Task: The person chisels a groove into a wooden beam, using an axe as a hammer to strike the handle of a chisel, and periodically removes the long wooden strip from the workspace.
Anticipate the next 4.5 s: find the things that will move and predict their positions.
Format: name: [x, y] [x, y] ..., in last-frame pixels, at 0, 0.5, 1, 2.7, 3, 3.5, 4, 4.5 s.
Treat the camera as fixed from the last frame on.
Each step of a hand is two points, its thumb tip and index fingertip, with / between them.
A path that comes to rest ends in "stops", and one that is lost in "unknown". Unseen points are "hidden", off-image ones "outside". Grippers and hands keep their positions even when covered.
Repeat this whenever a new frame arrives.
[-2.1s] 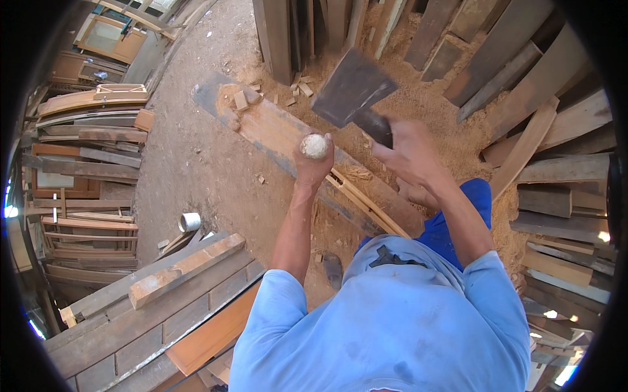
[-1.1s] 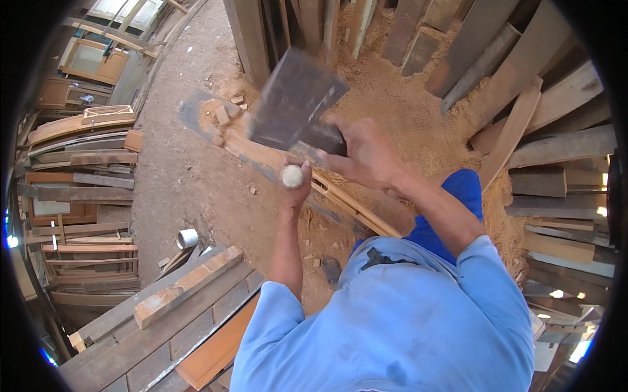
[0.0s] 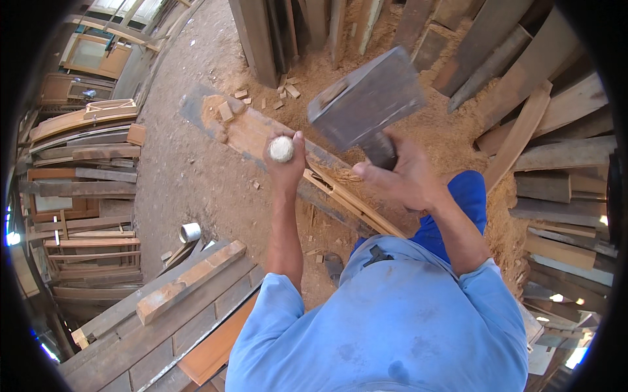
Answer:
axe with dark handle: [369, 118] [448, 84] [334, 108] [306, 150] [325, 142] [370, 106] [410, 72] [380, 81]
chisel with pale-topped handle: [283, 150] [296, 138] [311, 137] [302, 178] [315, 170] [291, 141] [292, 137] [301, 138]
left hand: [302, 134]/[295, 138] [313, 128]/[307, 132] [323, 128]/[317, 130] [316, 164]/[307, 157] [317, 157]/[312, 150] [308, 130]/[303, 133] [309, 128]/[304, 132] [316, 131]/[310, 133]
right hand: [357, 171]/[362, 145] [406, 126]/[416, 123] [358, 137]/[363, 120] [322, 168]/[320, 152] [349, 179]/[345, 161] [363, 161]/[363, 138] [382, 124]/[391, 116] [361, 136]/[366, 120]

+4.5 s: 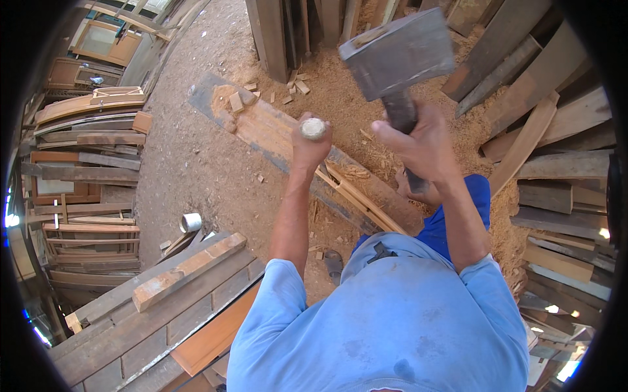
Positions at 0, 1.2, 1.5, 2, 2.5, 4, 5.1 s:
axe with dark handle: [397, 78] [344, 119] [386, 80] [352, 97] [395, 63] [354, 127] [331, 119]
chisel with pale-topped handle: [313, 130] [324, 152] [312, 139] [330, 146] [321, 141] [346, 149] [336, 175]
left hand: [328, 125]/[322, 126] [338, 143]/[332, 139] [329, 132]/[323, 134] [344, 139]/[337, 138] [336, 135]/[329, 138] [357, 140]/[355, 128] [345, 162]/[340, 162]
right hand: [376, 129]/[381, 114] [370, 153]/[371, 140] [380, 128]/[382, 114] [370, 139]/[370, 120] [381, 119]/[383, 107] [380, 151]/[384, 139] [356, 157]/[352, 140]

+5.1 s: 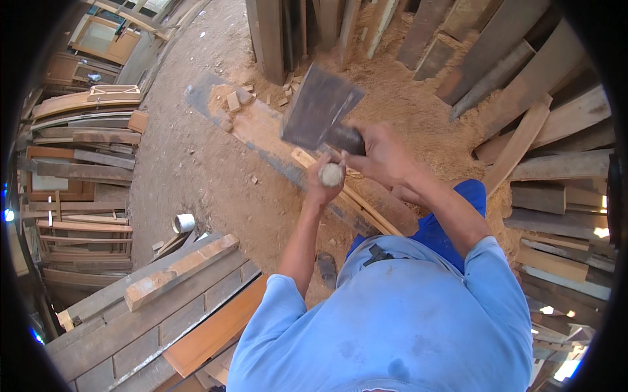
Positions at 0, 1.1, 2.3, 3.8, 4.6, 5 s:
axe with dark handle: [328, 120] [353, 115] [443, 90] [433, 78] [355, 95] [319, 143]
chisel with pale-topped handle: [331, 175] [318, 174] [296, 138] [304, 131] [295, 150] [313, 170]
left hand: [340, 163]/[334, 163] [332, 161]/[328, 157] [316, 127]/[310, 128] [318, 121]/[315, 122] [315, 142]/[310, 141] [324, 158]/[315, 144]
right hand: [351, 156]/[347, 140] [339, 158]/[336, 137] [390, 130]/[402, 124] [385, 125]/[398, 113] [356, 142]/[360, 125] [352, 167]/[347, 154]

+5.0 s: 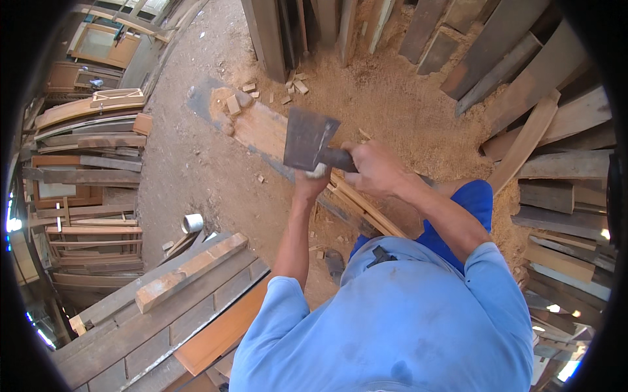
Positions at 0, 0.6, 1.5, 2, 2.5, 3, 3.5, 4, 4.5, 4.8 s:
axe with dark handle: [317, 147] [330, 133] [320, 159] [333, 124] [326, 163] [362, 94] [355, 94] [360, 121] [341, 108] [330, 151]
chisel with pale-topped handle: [315, 171] [324, 157] [318, 179] [313, 163] [324, 181] [310, 154] [322, 160] [316, 182] [297, 157] [318, 175]
left hand: [326, 160]/[316, 145] [334, 142]/[329, 139] [330, 162]/[325, 150] [327, 153]/[321, 143] [338, 168]/[331, 155] [324, 144]/[319, 141] [335, 152]/[331, 145] [333, 168]/[327, 158] [317, 153]/[311, 146] [329, 162]/[328, 150]
right hand: [352, 172]/[347, 157] [361, 153]/[361, 139] [356, 175]/[353, 160] [339, 158]/[341, 142] [347, 174]/[344, 158] [346, 152]/[349, 134] [342, 146]/[348, 131] [342, 166]/[340, 148] [343, 168]/[342, 149] [359, 171]/[359, 156]

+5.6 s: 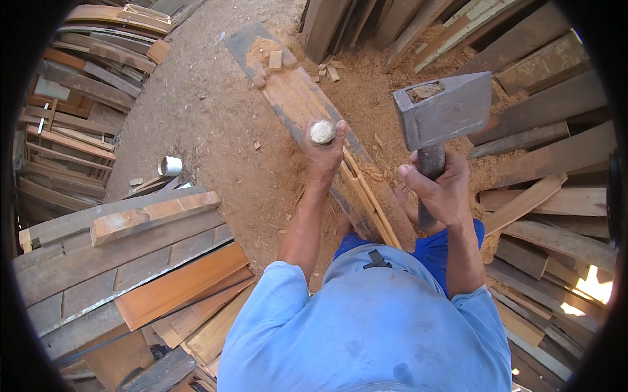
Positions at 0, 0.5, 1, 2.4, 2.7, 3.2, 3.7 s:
axe with dark handle: [438, 125] [356, 121] [347, 129] [379, 109] [352, 143] [433, 171] [482, 185]
chisel with pale-topped handle: [323, 133] [352, 150] [318, 153] [319, 142] [333, 160] [393, 187] [491, 230]
left hand: [344, 124]/[332, 129] [366, 146]/[357, 134] [336, 142]/[333, 144] [341, 136]/[335, 133] [353, 149]/[346, 141] [419, 185]/[413, 165] [355, 173]/[323, 158]
right hand: [405, 167]/[412, 161] [386, 156]/[385, 141] [372, 148]/[373, 135] [389, 164]/[392, 150] [384, 162]/[383, 146] [410, 190]/[412, 177] [475, 207]/[480, 199]

